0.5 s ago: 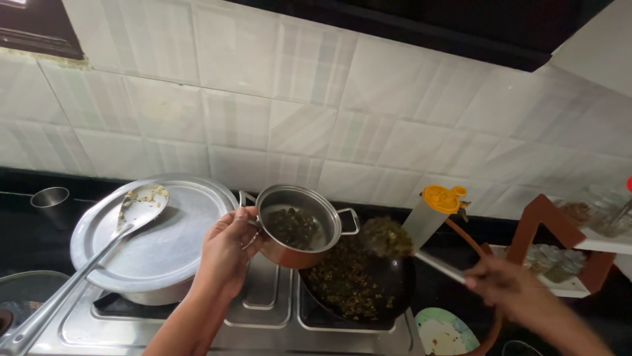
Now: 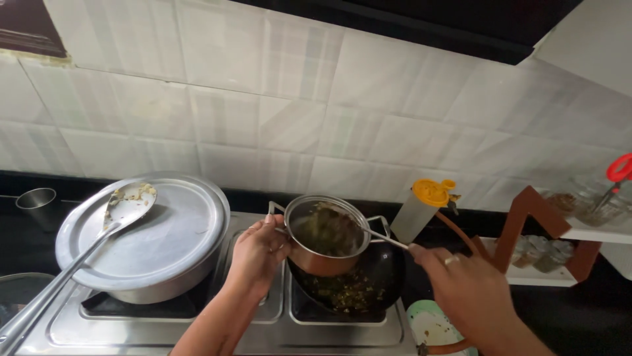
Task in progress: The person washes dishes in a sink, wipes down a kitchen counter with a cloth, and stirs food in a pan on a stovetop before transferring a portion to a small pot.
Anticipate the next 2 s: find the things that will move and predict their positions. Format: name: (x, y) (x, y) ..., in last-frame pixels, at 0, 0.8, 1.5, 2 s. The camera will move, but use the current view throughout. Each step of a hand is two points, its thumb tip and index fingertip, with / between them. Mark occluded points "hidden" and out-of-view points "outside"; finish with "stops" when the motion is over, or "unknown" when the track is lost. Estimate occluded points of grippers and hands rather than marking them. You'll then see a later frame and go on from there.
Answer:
small copper-colored steel pot with two handles: (326, 234) (305, 218) stops
steel serving spoon: (375, 235) (395, 251) (372, 268) (431, 257)
left hand: (269, 217)/(280, 220) (243, 207)/(262, 209) (248, 210)/(264, 212) (252, 215)/(268, 214)
right hand: (425, 267)/(417, 248) (429, 273)/(433, 268) (396, 280)/(403, 283) (483, 291)/(482, 281)

